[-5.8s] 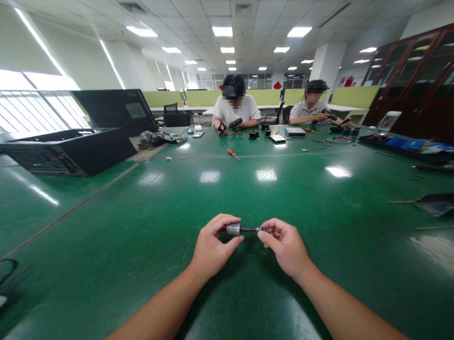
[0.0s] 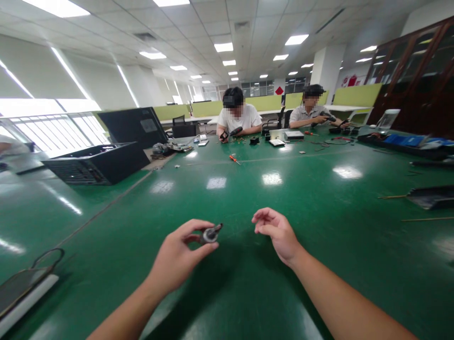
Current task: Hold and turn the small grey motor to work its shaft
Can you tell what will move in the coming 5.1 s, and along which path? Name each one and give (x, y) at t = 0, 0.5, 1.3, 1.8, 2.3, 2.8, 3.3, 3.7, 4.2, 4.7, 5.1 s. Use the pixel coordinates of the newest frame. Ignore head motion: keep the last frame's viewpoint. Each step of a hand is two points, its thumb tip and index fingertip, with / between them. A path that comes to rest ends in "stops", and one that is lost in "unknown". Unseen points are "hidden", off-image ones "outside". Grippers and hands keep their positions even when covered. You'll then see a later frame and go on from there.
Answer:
small grey motor with black shaft: (211, 234) (239, 227) (242, 232) stops
left hand: (214, 245)/(211, 231) (241, 233)/(240, 222) (246, 239)/(246, 228) stops
right hand: (259, 230)/(256, 220) (256, 238)/(250, 221) (251, 236)/(248, 234) stops

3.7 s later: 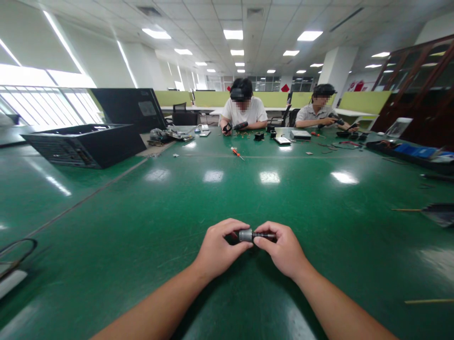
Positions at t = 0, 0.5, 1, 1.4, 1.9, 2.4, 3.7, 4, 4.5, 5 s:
small grey motor with black shaft: (247, 235) (247, 235) (247, 235) (247, 235) (245, 233) (244, 232) (242, 229) (241, 228) stops
left hand: (250, 244)/(251, 230) (250, 244)/(251, 231) (249, 243)/(251, 230) (249, 242)/(251, 229) (249, 241)/(250, 228) (249, 240)/(248, 227) (245, 237)/(245, 224) (245, 236)/(244, 223) stops
right hand: (256, 240)/(254, 238) (257, 240)/(255, 238) (257, 239)/(255, 237) (258, 239)/(255, 237) (257, 237)/(255, 237) (258, 236)/(256, 235) (260, 231)/(259, 229) (260, 230)/(259, 228) stops

